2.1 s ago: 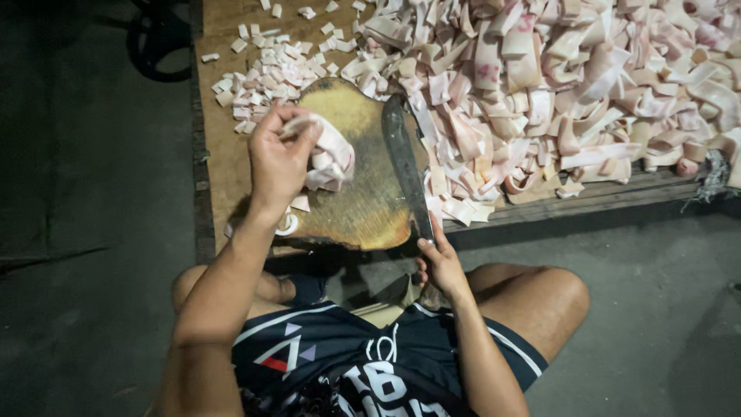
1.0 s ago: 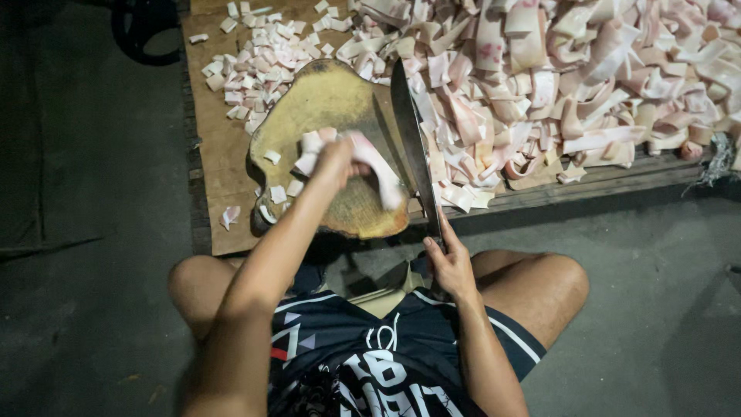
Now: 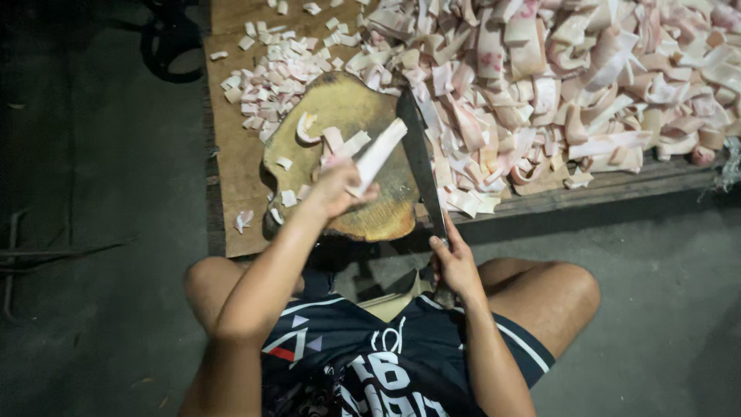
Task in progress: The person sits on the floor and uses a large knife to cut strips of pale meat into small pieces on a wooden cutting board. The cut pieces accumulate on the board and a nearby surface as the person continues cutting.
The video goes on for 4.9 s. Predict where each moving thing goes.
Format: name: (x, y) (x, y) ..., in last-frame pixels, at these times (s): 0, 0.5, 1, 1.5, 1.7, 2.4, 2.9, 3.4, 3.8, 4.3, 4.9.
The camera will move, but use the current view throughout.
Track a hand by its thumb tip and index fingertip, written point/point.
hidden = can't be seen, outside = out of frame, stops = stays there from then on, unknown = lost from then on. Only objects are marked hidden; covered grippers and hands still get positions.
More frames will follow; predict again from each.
large dark-bladed knife: (423, 168) (417, 166) (382, 177) (377, 155) (395, 157) (366, 177) (369, 162) (374, 148) (367, 169) (354, 194) (351, 196)
long pale meat strip with a pink mark: (377, 156) (332, 133) (362, 214) (367, 213) (364, 214) (363, 210) (363, 219) (359, 213) (357, 210) (356, 216) (358, 216)
left hand: (358, 174)/(364, 158) (321, 152)/(328, 135) (325, 226)/(331, 214) (330, 226)/(329, 222) (329, 227)/(330, 223) (330, 226)/(332, 223) (334, 227)/(336, 224) (337, 224)/(339, 222) (339, 220)/(342, 217) (342, 219)/(344, 216) (348, 214)/(349, 213)
right hand: (430, 241)/(442, 211) (428, 233)/(437, 204) (408, 266)/(414, 233) (412, 271)/(411, 236) (412, 272)/(412, 242) (402, 268)/(398, 235) (403, 275)/(401, 243) (406, 272)/(407, 238) (400, 263)/(401, 229) (388, 268)/(388, 236) (383, 269)/(381, 236)

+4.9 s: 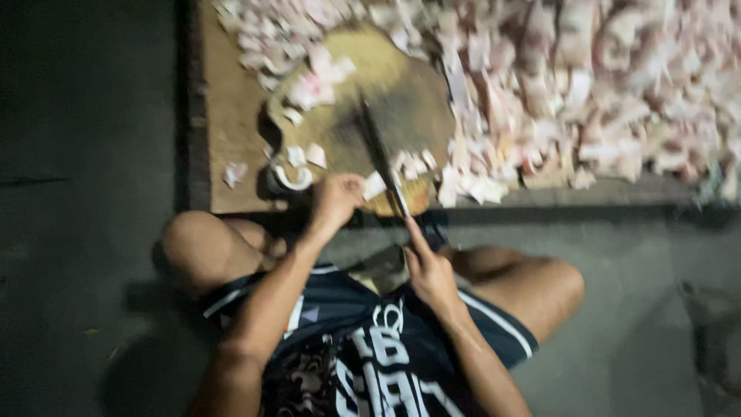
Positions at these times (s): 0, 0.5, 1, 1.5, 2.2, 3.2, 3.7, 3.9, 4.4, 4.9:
large dark-bladed knife: (383, 166) (392, 136) (373, 159) (388, 143) (497, 129) (434, 161) (432, 159) (436, 149) (394, 157) (408, 127)
long pale meat strip with a pink mark: (373, 185) (376, 183) (384, 180) (386, 177) hidden hidden hidden hidden hidden hidden
long thin pale meat strip: (324, 79) (324, 79) (324, 79) (324, 79) (324, 79) (355, 83) (422, 180) (399, 180) (376, 183) (380, 176)
left hand: (364, 182)/(364, 180) (363, 182)/(359, 174) (373, 192)/(371, 194) (355, 193)/(357, 197) (438, 156)/(424, 140) (343, 92)/(339, 87) (377, 173)/(380, 162) (362, 188)/(359, 173) (349, 193)/(350, 178) (345, 194)/(340, 180)
right hand: (406, 245)/(410, 212) (423, 267)/(430, 235) (396, 258)/(401, 223) (409, 256)/(414, 219) (463, 242)/(489, 216) (444, 233)/(448, 208) (445, 232)/(449, 205) (441, 236)/(455, 205) (422, 251)/(428, 216) (432, 251)/(438, 216)

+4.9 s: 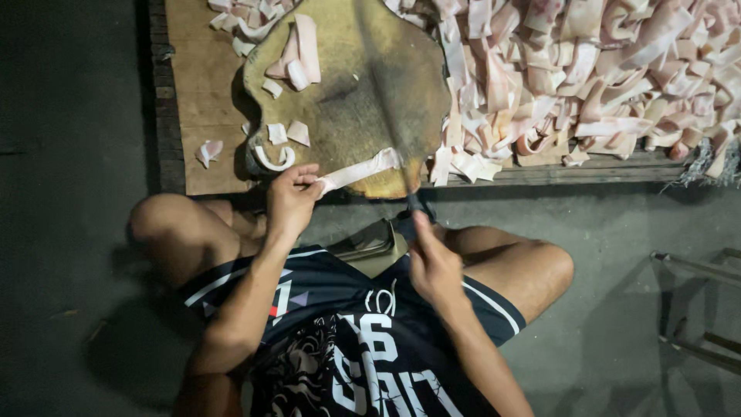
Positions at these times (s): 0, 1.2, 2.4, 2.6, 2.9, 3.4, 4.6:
large dark-bladed knife: (389, 116) (364, 142) (354, 153) (383, 135) (487, 115) (455, 123) (423, 147)
short pale meat strip: (308, 46) (308, 46) (308, 46) (308, 46) (308, 46) (308, 46) (343, 45)
left hand: (321, 185)/(316, 171) (333, 177)/(332, 174) (346, 171)/(343, 167) (347, 163)/(344, 160) (416, 164)/(412, 140) outside (317, 26)/(324, 17)
right hand: (414, 249)/(421, 214) (398, 255)/(401, 219) (384, 253)/(392, 216) (402, 246)/(412, 213) (450, 240)/(477, 209) (442, 233)/(459, 202) (433, 229)/(442, 194)

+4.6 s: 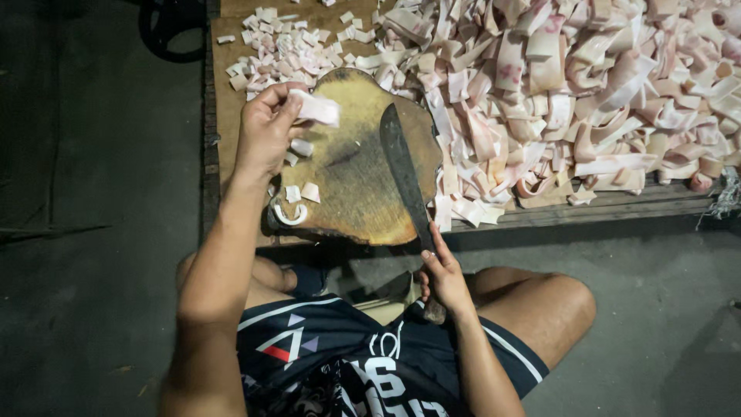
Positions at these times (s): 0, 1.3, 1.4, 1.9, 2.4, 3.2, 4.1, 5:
large dark-bladed knife: (408, 183) (417, 172) (387, 178) (358, 204) (370, 166) (375, 150) (359, 158) (364, 171)
short pale meat strip: (313, 109) (357, 190) (354, 192) (341, 191) (365, 193) (377, 207) (372, 205) (364, 213)
short pinkish meat strip: (317, 112) (381, 189) (381, 189) (381, 189) (387, 163) (416, 146) stops
left hand: (295, 99)/(301, 92) (360, 189)/(361, 189) (356, 191)/(355, 191) (342, 184)/(344, 188) (357, 194)/(353, 173) (358, 212)/(359, 207) stops
right hand: (422, 257)/(432, 225) (419, 270)/(431, 241) (405, 278)/(413, 247) (383, 296)/(381, 258) (403, 236)/(404, 205) (410, 263)/(414, 227) (401, 266)/(400, 231) (396, 265)/(398, 231)

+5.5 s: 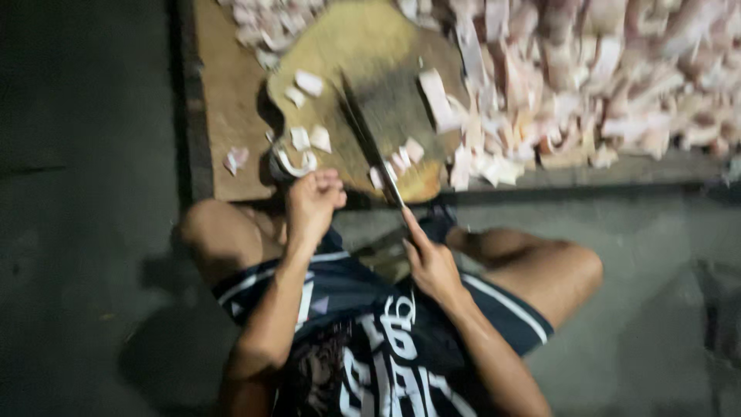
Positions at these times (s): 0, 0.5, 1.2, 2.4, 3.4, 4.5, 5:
large dark-bladed knife: (370, 145) (479, 114) (433, 124) (418, 136) (372, 137) (436, 118) (433, 115)
small rectangular meat piece: (308, 82) (308, 82) (308, 82) (308, 82) (308, 82) (331, 30) hidden
small square meat piece: (320, 139) (320, 139) (329, 152) (333, 148) (390, 167) hidden hidden
left hand: (337, 179)/(336, 171) (417, 149)/(409, 135) (328, 132)/(322, 74) (333, 140)/(313, 124) (299, 196)/(286, 205) (341, 85)/(339, 66) (341, 46)/(348, 24)
right hand: (406, 239)/(409, 203) (459, 237)/(482, 206) (446, 234)/(458, 201) (436, 220)/(445, 187) (412, 241)/(412, 205) (446, 223)/(459, 192) (445, 218)/(458, 188)

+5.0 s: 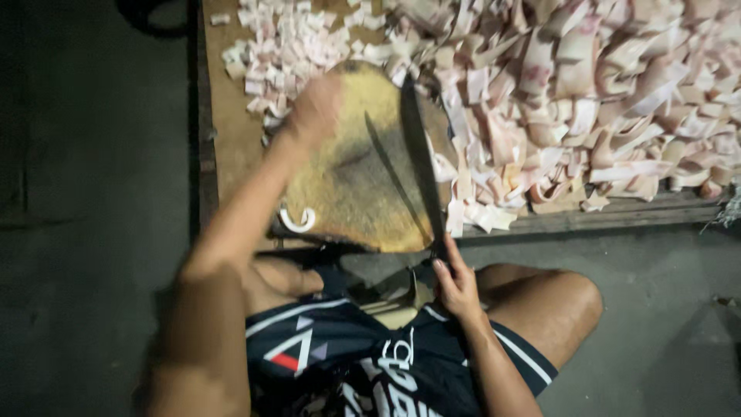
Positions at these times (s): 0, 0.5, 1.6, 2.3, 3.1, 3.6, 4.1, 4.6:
large dark-bladed knife: (424, 162) (523, 162) (438, 171) (390, 161) (393, 182) (407, 166) (387, 164) (390, 177)
short pinkish meat strip: (441, 162) (431, 154) (393, 225) (366, 216) (378, 218) (378, 212) (377, 219) (370, 219)
left hand: (339, 102)/(345, 83) (435, 181)/(426, 168) (379, 241)/(384, 235) (374, 239)/(379, 233) (376, 239)/(376, 231) (358, 219)/(351, 209) (357, 221)/(359, 220) (358, 228)/(359, 227)
right hand: (438, 261)/(450, 231) (484, 264)/(513, 237) (443, 272)/(455, 241) (415, 272)/(416, 237) (415, 278)/(418, 240) (420, 278)/(431, 245) (418, 285)/(426, 249) (415, 276)/(419, 241)

